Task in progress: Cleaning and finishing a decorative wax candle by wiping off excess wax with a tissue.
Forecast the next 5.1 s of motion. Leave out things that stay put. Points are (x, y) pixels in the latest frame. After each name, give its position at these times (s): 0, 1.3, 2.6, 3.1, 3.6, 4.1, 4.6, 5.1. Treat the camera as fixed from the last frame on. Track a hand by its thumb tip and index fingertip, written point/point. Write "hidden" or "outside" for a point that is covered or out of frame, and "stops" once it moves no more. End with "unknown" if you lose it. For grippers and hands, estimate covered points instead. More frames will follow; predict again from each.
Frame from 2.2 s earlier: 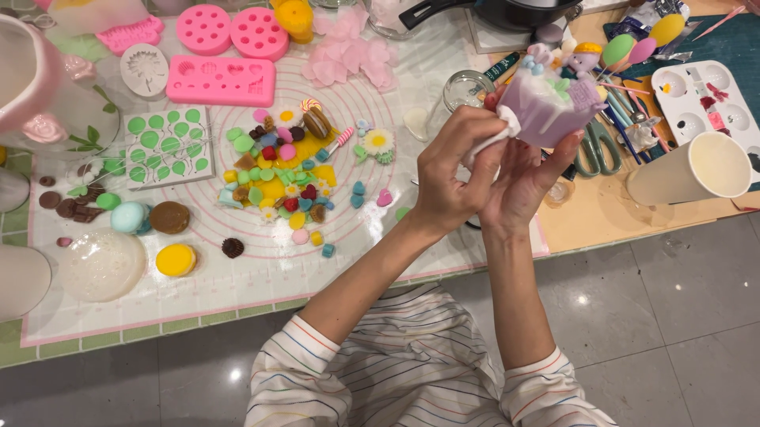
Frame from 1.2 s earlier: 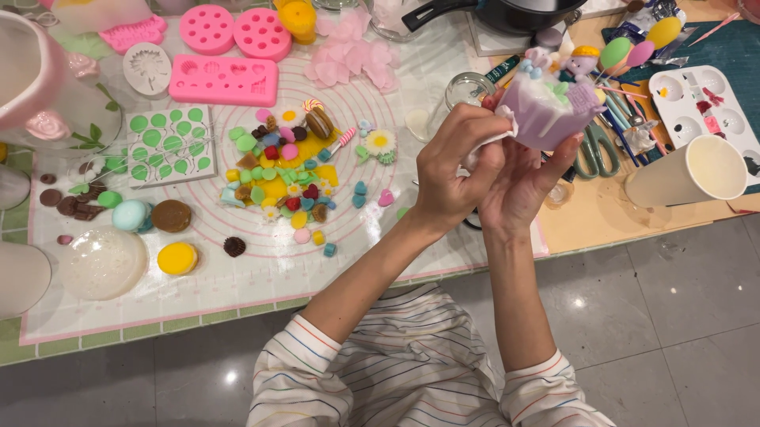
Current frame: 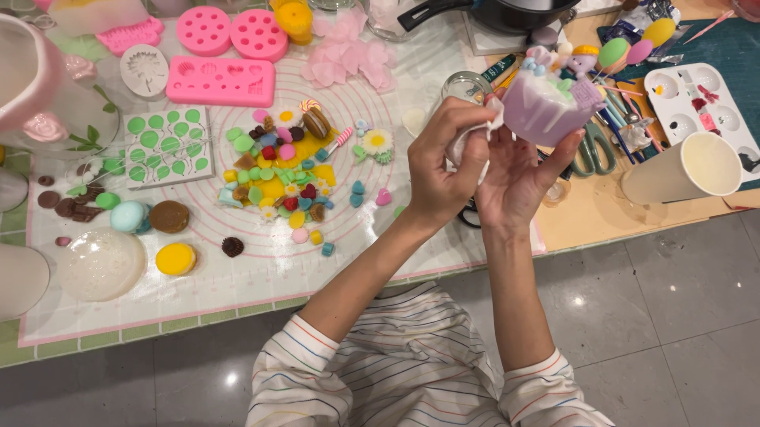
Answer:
white tissue: (477, 133) (489, 140) (503, 130) (497, 134) (496, 136) (497, 139) (492, 137) (501, 134)
left hand: (485, 136)/(495, 119) (508, 138)/(515, 117) (505, 148)/(523, 127) (510, 135)/(522, 108) (511, 141)/(523, 116) (517, 139)/(524, 112) (510, 136)/(520, 109) (512, 142)/(523, 116)
right hand: (582, 144)/(515, 97) (584, 144)/(517, 97) (590, 140)/(512, 102) (593, 140)/(522, 98) (596, 145)/(530, 99) (589, 152)/(534, 97) stops

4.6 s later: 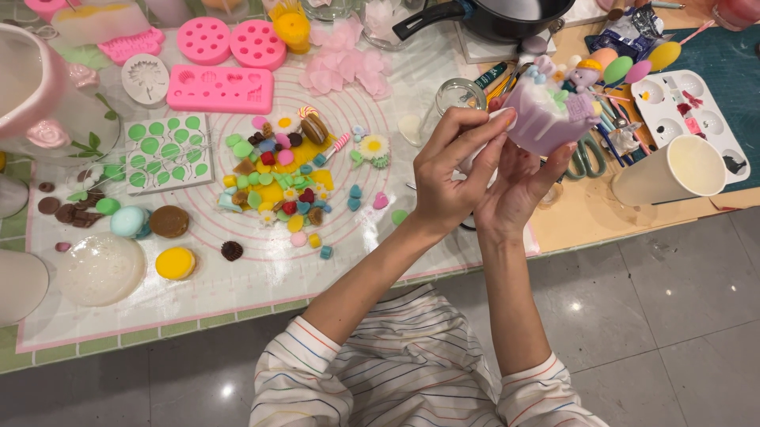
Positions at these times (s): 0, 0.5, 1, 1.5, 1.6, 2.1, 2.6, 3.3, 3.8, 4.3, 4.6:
purple decorated cake candle: (549, 113) (547, 114) (547, 113) (548, 113) (549, 113) (553, 112) (565, 111) (580, 71) (585, 80) (570, 94) (575, 94)
white tissue: (484, 140) (493, 138) (497, 130) (491, 136) (495, 142) (506, 138) (511, 130) (559, 118) (568, 128) (544, 136) (508, 140)
left hand: (502, 140)/(510, 113) (504, 146)/(514, 120) (502, 147)/(514, 123) (503, 136)/(509, 114) (502, 142)/(512, 125) (507, 148)/(520, 131) (507, 140)/(520, 124) (579, 116)/(577, 103) (568, 138)/(575, 125) (540, 148)/(547, 134) (530, 138)/(528, 129)
right hand: (576, 154)/(529, 107) (574, 154)/(527, 107) (577, 155)/(521, 105) (580, 153)/(523, 104) (581, 153)/(518, 103) (586, 149)/(525, 102) (604, 148)/(535, 94) (621, 96)/(559, 57) (629, 104)/(548, 74) (609, 119)/(535, 77) (612, 119)/(538, 78)

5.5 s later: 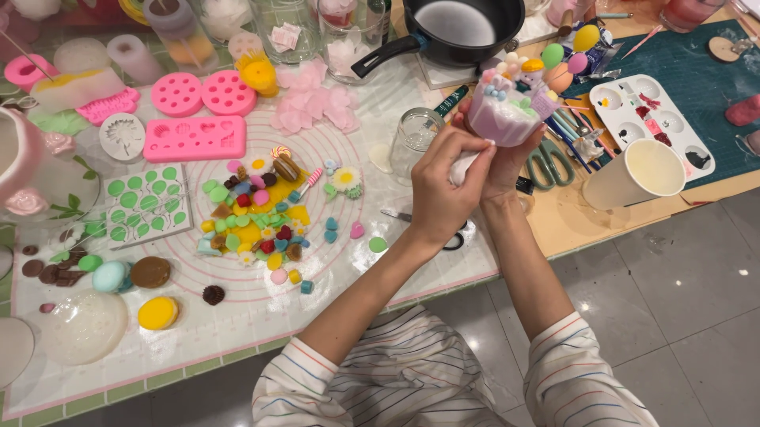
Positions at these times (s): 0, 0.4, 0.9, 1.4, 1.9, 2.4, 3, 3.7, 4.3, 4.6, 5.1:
purple decorated cake candle: (506, 110) (505, 111) (514, 110) (527, 117) (521, 120) (522, 119) (517, 108) (522, 109) (515, 109) (521, 108) (529, 111)
white tissue: (464, 165) (469, 168) (463, 170) (467, 179) (476, 173) (477, 176) (456, 138) (466, 155) (464, 139) (458, 145) (457, 147)
left hand: (490, 149)/(482, 144) (491, 142)/(483, 151) (479, 149)/(479, 146) (482, 159)/(484, 153) (489, 151)/(492, 145) (479, 148)/(488, 145) (467, 135)/(464, 109) (468, 153)/(476, 132) (463, 155)/(474, 128) (466, 161)/(476, 131) (460, 153)/(469, 125)
right hand: (550, 131)/(476, 103) (546, 130)/(476, 98) (554, 131)/(483, 99) (558, 140)/(492, 102) (552, 141)/(487, 108) (552, 141)/(486, 103) (554, 128)/(501, 90) (558, 129)/(490, 100) (553, 128)/(484, 100) (556, 128)/(482, 107) (553, 138)/(491, 99)

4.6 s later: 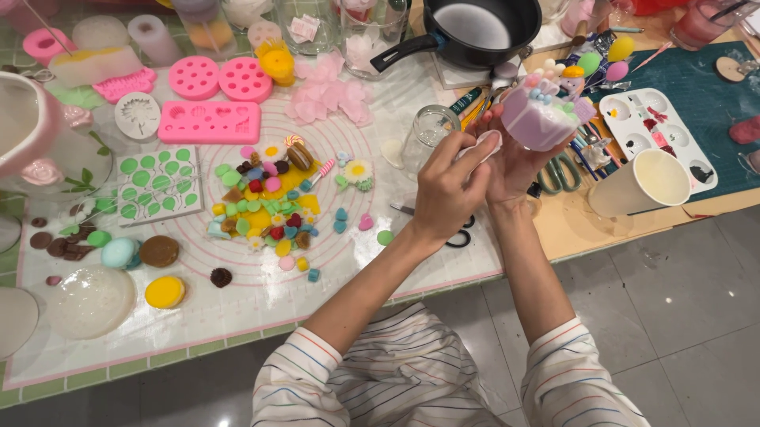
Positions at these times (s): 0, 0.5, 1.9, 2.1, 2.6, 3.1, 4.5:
purple decorated cake candle: (540, 115) (548, 119) (532, 127) (532, 126) (529, 110) (524, 109) (520, 111)
white tissue: (479, 147) (479, 149) (462, 144) (454, 140) (442, 138) (487, 149) (473, 167)
left hand: (485, 164)/(499, 134) (480, 155)/(493, 127) (466, 139)/(476, 119) (462, 137)/(475, 116) (451, 136)/(467, 120) (495, 154)/(496, 127) (498, 158)/(497, 146)
right hand: (574, 138)/(502, 112) (569, 147)/(511, 104) (546, 141)/(495, 112) (552, 138)/(493, 111) (564, 131)/(497, 103) (559, 133)/(496, 101) (552, 139)/(493, 102)

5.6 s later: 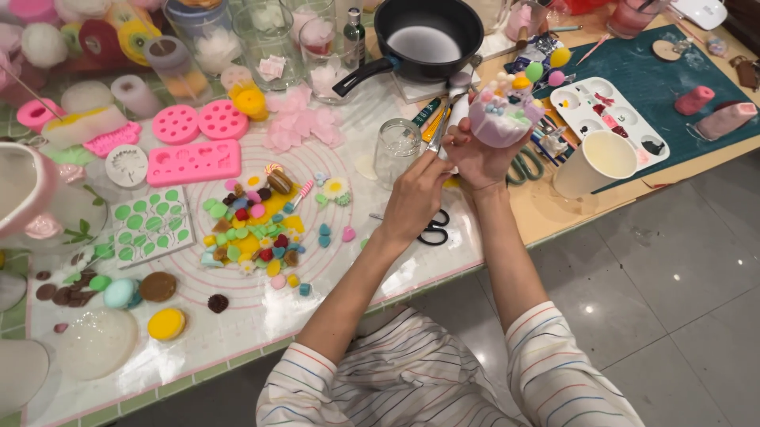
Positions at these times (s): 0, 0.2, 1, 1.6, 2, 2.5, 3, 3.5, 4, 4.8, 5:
purple decorated cake candle: (500, 117) (500, 120) (499, 115) (480, 100) (472, 89) (456, 94) stops
white tissue: (442, 164) (444, 166) (438, 150) (449, 151) (459, 136) (437, 135) (426, 137) (416, 142) stops
left hand: (446, 175)/(450, 167) (445, 169)/(444, 167) (438, 176)/(452, 160) (456, 149)/(454, 135) (471, 135)/(462, 119) (449, 132)/(435, 120) (439, 131)/(428, 119) (433, 130)/(419, 123) (433, 132)/(421, 126) (435, 126)/(425, 123) (432, 126)/(422, 123)
right hand: (534, 131)/(474, 99) (534, 132)/(471, 101) (534, 124)/(470, 105) (515, 125)/(456, 99) (501, 117)/(450, 83) (479, 124)/(435, 91) (469, 126)/(432, 94) (461, 130)/(432, 95) (460, 127)/(431, 94) (469, 125)/(442, 92) (467, 126)/(441, 94)

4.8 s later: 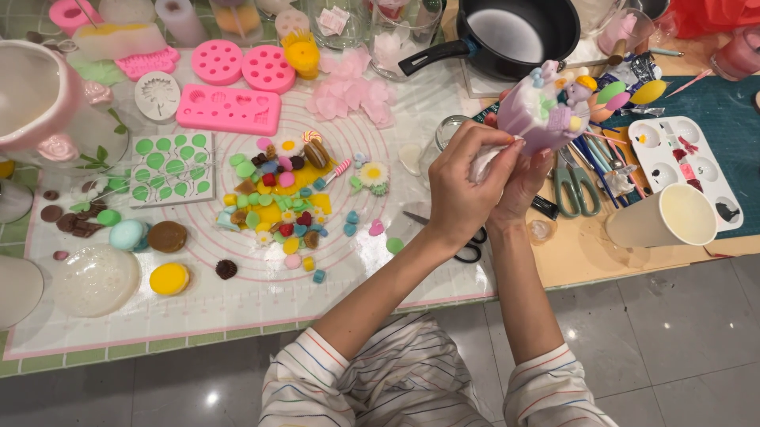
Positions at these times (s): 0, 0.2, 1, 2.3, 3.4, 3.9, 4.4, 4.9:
purple decorated cake candle: (539, 113) (538, 113) (551, 112) (551, 111) (558, 106) (547, 104) stops
white tissue: (487, 159) (483, 157) (471, 154) (495, 158) (441, 139) (492, 131) (505, 150) (511, 155)
left hand: (515, 146)/(505, 140) (512, 145)/(501, 140) (489, 135)/(481, 127) (514, 142)/(509, 135) (446, 151)/(430, 135) (498, 125)/(496, 113) (510, 139)/(514, 120) (522, 143)/(528, 122)
right hand: (550, 152)/(524, 102) (548, 153)/(522, 104) (563, 148)/(527, 99) (568, 153)/(529, 98) (572, 144)/(538, 92) (563, 143)/(534, 92) (564, 142)/(530, 94) (560, 144)/(518, 98)

